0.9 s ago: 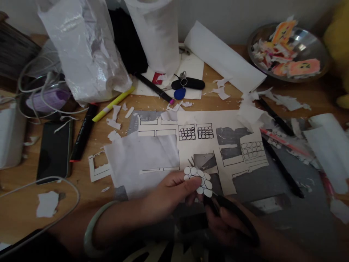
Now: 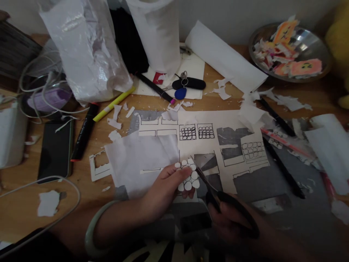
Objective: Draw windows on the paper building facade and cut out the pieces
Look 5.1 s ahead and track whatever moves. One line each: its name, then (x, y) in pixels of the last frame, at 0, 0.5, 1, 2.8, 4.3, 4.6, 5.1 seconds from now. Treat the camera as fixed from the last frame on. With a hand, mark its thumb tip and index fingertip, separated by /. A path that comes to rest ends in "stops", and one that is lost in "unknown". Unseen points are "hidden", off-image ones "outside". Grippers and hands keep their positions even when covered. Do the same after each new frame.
black-handled scissors: (221, 199) (223, 201) (221, 200) hidden (226, 190) (224, 192) (221, 197)
paper cutout with drawn circles: (187, 175) (187, 179) (186, 175) (198, 190) (195, 169) (191, 167) (184, 164)
left hand: (193, 168)/(191, 189) (196, 171)/(190, 191) (193, 168)/(190, 183) (193, 181)/(189, 195) (189, 166)/(182, 185) (185, 161)/(180, 180) (176, 152)/(179, 169)

